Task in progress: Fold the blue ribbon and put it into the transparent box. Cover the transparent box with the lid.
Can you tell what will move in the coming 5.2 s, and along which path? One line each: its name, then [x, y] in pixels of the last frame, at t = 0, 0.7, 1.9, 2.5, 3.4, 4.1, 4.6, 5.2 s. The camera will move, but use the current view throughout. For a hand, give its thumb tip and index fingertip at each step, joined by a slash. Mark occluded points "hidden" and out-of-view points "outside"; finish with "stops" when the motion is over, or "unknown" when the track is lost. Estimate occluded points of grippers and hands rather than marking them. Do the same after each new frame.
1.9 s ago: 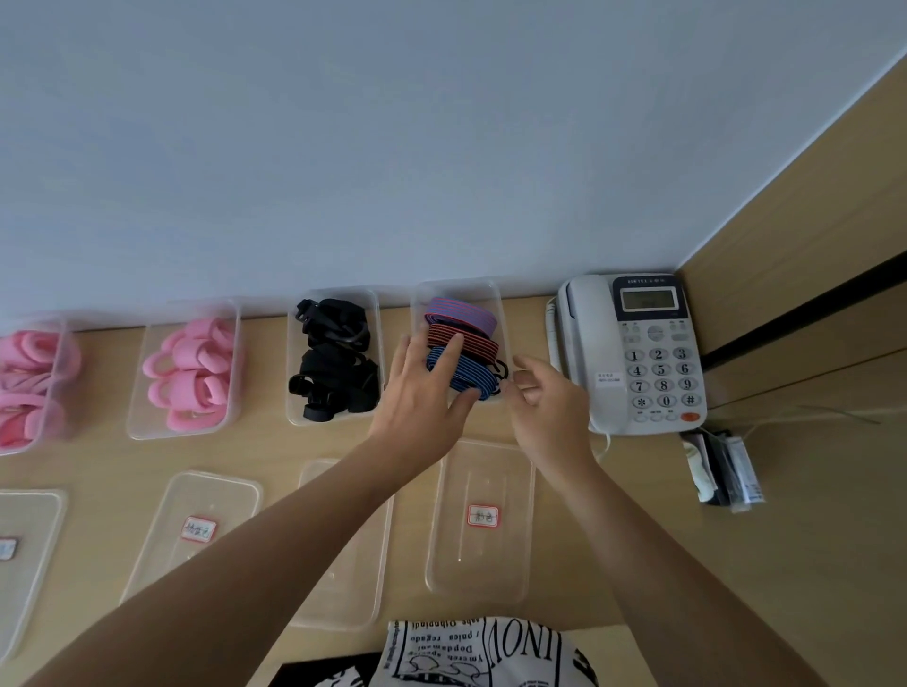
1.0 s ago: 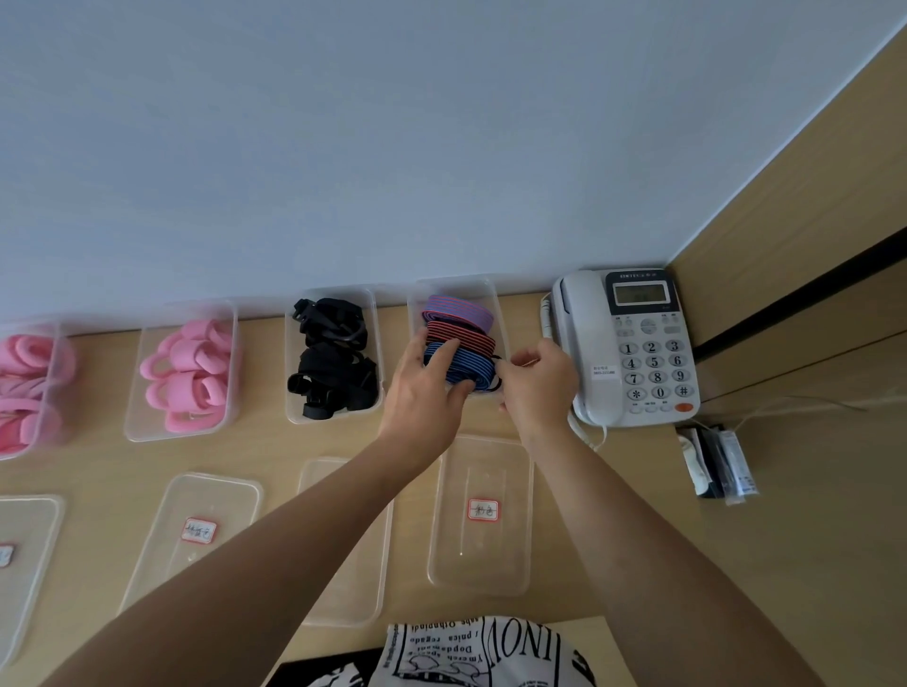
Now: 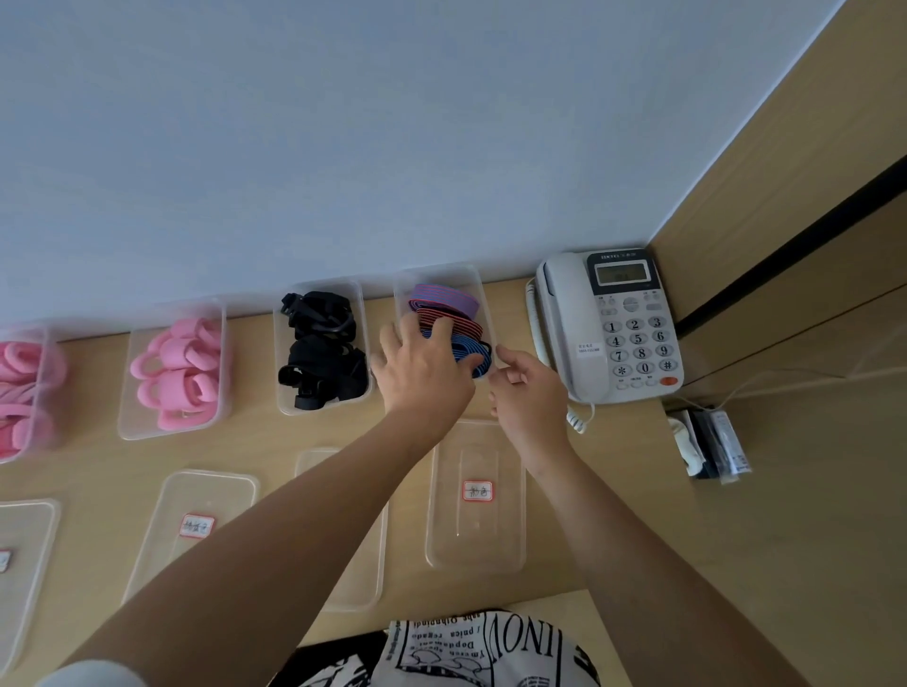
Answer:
blue striped ribbon: [463, 351] [477, 356] [425, 345] stops
transparent lid with label: [476, 494] [476, 494] [458, 383] [446, 328] [444, 326] [442, 326] [443, 326] [447, 335]
left hand: [472, 358]/[446, 336] [464, 358]/[476, 345] [370, 345]/[376, 332] [383, 334]/[391, 325] [381, 337]/[397, 317] [388, 320]/[405, 312] [386, 316]/[390, 314] [399, 330]/[404, 287]
right hand: [493, 368]/[495, 344] [494, 378]/[500, 357] [402, 386]/[443, 323] [395, 325]/[426, 281] [399, 318]/[426, 277] [397, 318]/[424, 278] [400, 323]/[423, 276] [403, 335]/[427, 286]

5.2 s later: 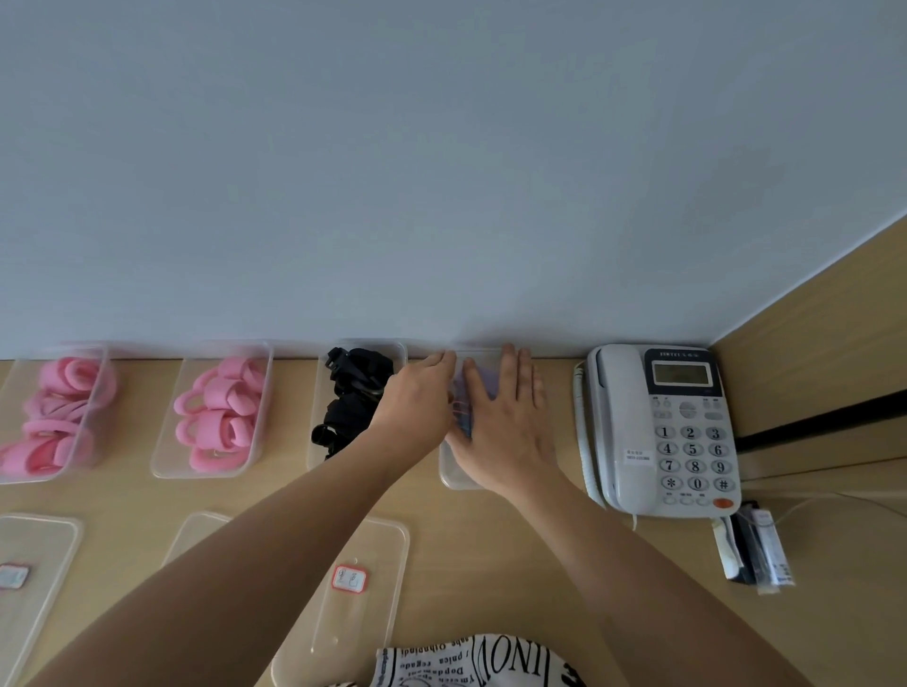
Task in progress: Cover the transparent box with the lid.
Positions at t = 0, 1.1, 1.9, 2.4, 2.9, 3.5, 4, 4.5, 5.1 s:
transparent lid with label: [342, 602] [342, 602] [342, 602] [342, 602] [342, 602] [342, 602] [330, 610] [345, 479] [359, 406]
left hand: [439, 401]/[450, 356] [438, 389]/[445, 372] [428, 395]/[443, 376] [437, 390]/[445, 362] [416, 394]/[429, 368] [284, 538]/[293, 513] [178, 626]/[183, 603] [225, 515]/[225, 491] [285, 440]/[293, 419]
right hand: [443, 410]/[473, 359] [422, 443]/[469, 370] [439, 433]/[491, 370] [452, 431]/[514, 376] [459, 423]/[510, 376] [343, 583]/[367, 558] [246, 647]/[310, 573] [278, 524]/[326, 451] [297, 432]/[344, 382]

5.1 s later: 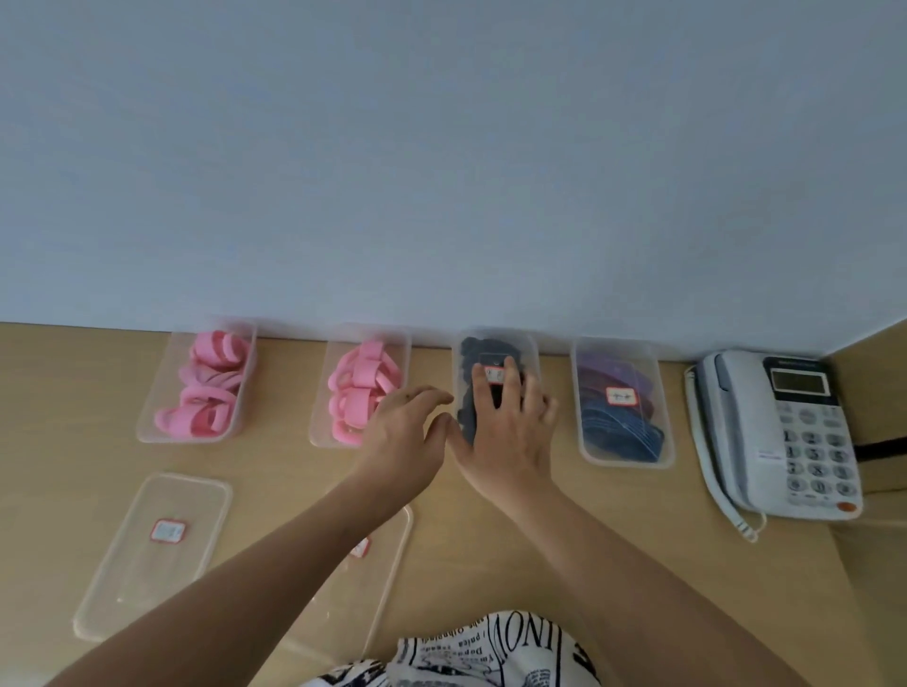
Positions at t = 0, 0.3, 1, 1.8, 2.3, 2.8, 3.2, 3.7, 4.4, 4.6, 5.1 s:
transparent lid with label: [354, 578] [354, 578] [354, 578] [354, 578] [354, 578] [354, 578] [354, 578] [354, 578] [324, 550] [341, 470] [364, 386]
left hand: [438, 418]/[446, 399] [438, 402]/[446, 384] [457, 408]/[460, 377] [476, 469]/[468, 347] [484, 462]/[471, 343] [481, 466]/[471, 344] [481, 463]/[469, 343] [357, 497]/[359, 459] [236, 531]/[239, 493] [257, 468]/[261, 435] [324, 367]/[323, 364]
right hand: [447, 412]/[481, 369] [447, 402]/[480, 361] [489, 404]/[495, 379] [490, 384]/[509, 346] [476, 401]/[500, 355] [466, 396]/[496, 356] [465, 393]/[496, 350] [397, 504]/[418, 476] [246, 591]/[305, 513] [265, 502]/[315, 432] [298, 400]/[345, 340]

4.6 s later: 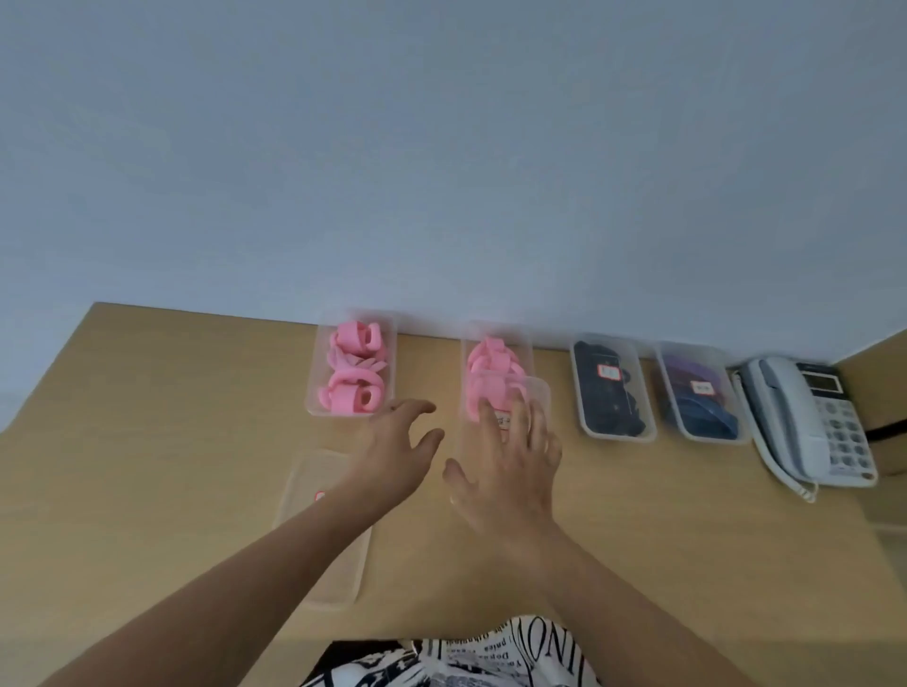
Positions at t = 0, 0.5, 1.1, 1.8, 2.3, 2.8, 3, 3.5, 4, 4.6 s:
transparent lid with label: [506, 438] [496, 372] [494, 374] [494, 376] [496, 375] [495, 376] [503, 375] stops
transparent lid with label: [323, 524] [323, 524] [323, 524] [323, 524] [323, 524] [323, 524] [323, 524] [323, 524] [307, 530] [343, 398]
left hand: [437, 434]/[433, 407] [466, 354]/[462, 351] [464, 363]/[458, 360] [464, 364]/[462, 314] [458, 364]/[465, 318] [465, 363]/[468, 319] [464, 357]/[463, 337] [304, 444]/[314, 419] [208, 521]/[214, 492] [266, 401]/[272, 385]
right hand: [450, 463]/[482, 405] [450, 380]/[481, 332] [453, 373]/[478, 331] [467, 368]/[492, 326] [463, 392]/[500, 345] [460, 399]/[501, 347] [466, 394]/[503, 346] [372, 471]/[394, 440] [248, 552]/[300, 493] [296, 423]/[334, 374]

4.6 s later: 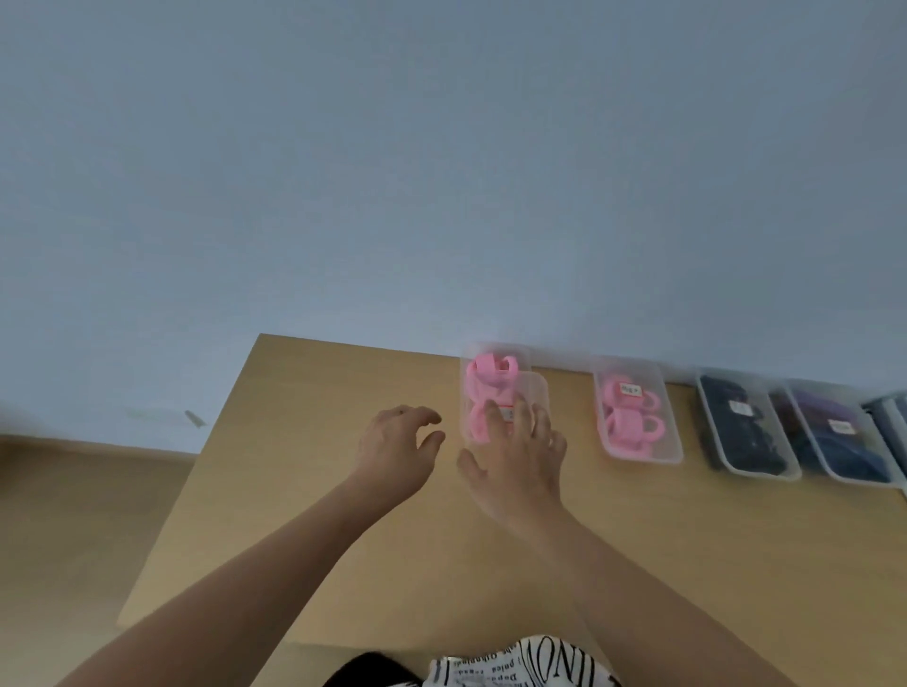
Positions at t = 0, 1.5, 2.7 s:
transparent lid with label: [510, 428] [498, 396] [500, 396]
left hand: [438, 428]/[437, 413] [460, 382]/[462, 341] [458, 385]/[463, 347]
right hand: [465, 449]/[490, 404] [464, 392]/[485, 354] [462, 424]/[494, 351]

